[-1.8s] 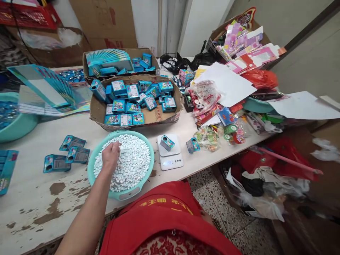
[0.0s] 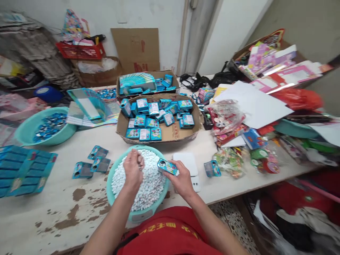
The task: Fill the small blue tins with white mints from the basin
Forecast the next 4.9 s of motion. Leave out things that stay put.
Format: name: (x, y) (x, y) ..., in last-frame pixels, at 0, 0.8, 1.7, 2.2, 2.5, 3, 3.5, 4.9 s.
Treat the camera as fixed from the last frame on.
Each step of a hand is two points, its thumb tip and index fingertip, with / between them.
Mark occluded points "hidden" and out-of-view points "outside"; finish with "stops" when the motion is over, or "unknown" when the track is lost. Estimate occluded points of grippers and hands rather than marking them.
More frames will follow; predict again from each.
small blue tin: (168, 168) (187, 163) (187, 163) (191, 166) (176, 173) (164, 170) (167, 171) (86, 184)
left hand: (138, 148)/(139, 156) (138, 164)/(138, 165) (155, 161)/(155, 160) (191, 171)/(191, 163) (151, 160)/(164, 159) (140, 158)/(146, 159) (147, 159)/(151, 159) (155, 157)/(153, 156)
right hand: (166, 170)/(168, 162) (207, 197)/(210, 191) unknown

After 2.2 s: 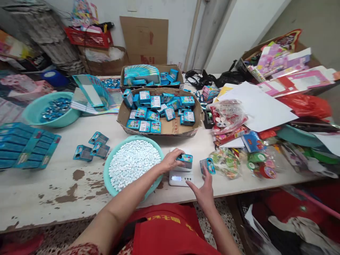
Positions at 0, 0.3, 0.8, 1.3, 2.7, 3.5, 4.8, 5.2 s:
small blue tin: (184, 161) (168, 165) (157, 161) (160, 162) (83, 168) stops
left hand: (184, 165)/(185, 157) (146, 150)/(159, 151) (136, 148)/(140, 148) (142, 149)/(145, 149) (150, 148)/(149, 147) (174, 154)/(174, 146) (108, 156)/(106, 152) (150, 156)/(148, 154)
right hand: (188, 180)/(198, 168) (165, 171)/(169, 161) (152, 167)/(158, 157) (156, 168)/(161, 158) (207, 202)/(210, 200) (208, 207)/(210, 207) (201, 167)/(203, 163) (205, 180)/(208, 178)

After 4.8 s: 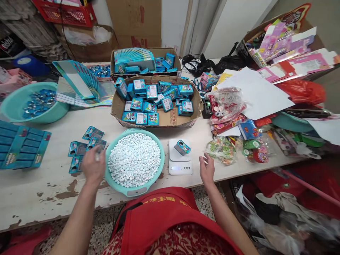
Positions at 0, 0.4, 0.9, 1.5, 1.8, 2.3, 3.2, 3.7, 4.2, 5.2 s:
small blue tin: (182, 148) (182, 148) (182, 148) (182, 148) (182, 148) (161, 150) (151, 151) (183, 147) stops
left hand: (107, 150)/(104, 146) (150, 148)/(147, 146) (132, 138)/(134, 142) (130, 139)/(131, 141) (129, 136)/(130, 141) (125, 127)/(132, 139) (130, 129)/(132, 133) (139, 138)/(138, 138) (138, 142)/(137, 142) (144, 140)/(143, 140)
right hand: (201, 156)/(203, 153) (205, 168)/(207, 166) (197, 159)/(198, 156) (208, 148)/(212, 148) (195, 148)/(199, 143) (157, 153)/(161, 145) (149, 155)/(151, 146) (179, 148)/(183, 144) (200, 154)/(202, 151) (183, 151)/(186, 148)

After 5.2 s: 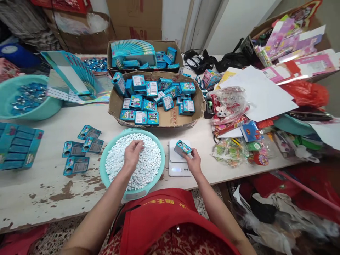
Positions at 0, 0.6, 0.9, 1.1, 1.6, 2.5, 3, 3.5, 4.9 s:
small blue tin: (183, 149) (156, 151) (161, 150) (169, 148) (181, 148) (187, 148) (187, 148) (187, 148) (172, 154)
small blue tin: (153, 118) (153, 118) (153, 118) (153, 118) (153, 118) (154, 115) (162, 117) (176, 135) (210, 166)
left hand: (143, 141)/(143, 141) (140, 139)/(144, 140) (139, 140)/(141, 141) (136, 140)/(139, 141) (143, 126)/(144, 125) (153, 125)/(156, 110) (161, 119)/(157, 112) (169, 137)/(163, 133) (156, 138)/(166, 143)
right hand: (183, 152)/(187, 149) (155, 154)/(157, 146) (164, 154)/(167, 146) (172, 153)/(175, 146) (182, 152)/(186, 148) (188, 155)/(196, 148) (196, 156)/(201, 149) (180, 147)/(188, 135) (171, 161)/(175, 152)

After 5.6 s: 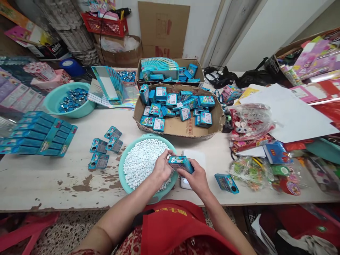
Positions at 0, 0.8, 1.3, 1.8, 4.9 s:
small blue tin: (181, 163) (179, 162) (126, 162) (81, 162) hidden
left hand: (169, 148)/(171, 151) (167, 166)/(171, 152) unknown
right hand: (179, 168)/(183, 161) (175, 167)/(179, 159) (244, 176)/(246, 173) (224, 181)/(236, 178) unknown

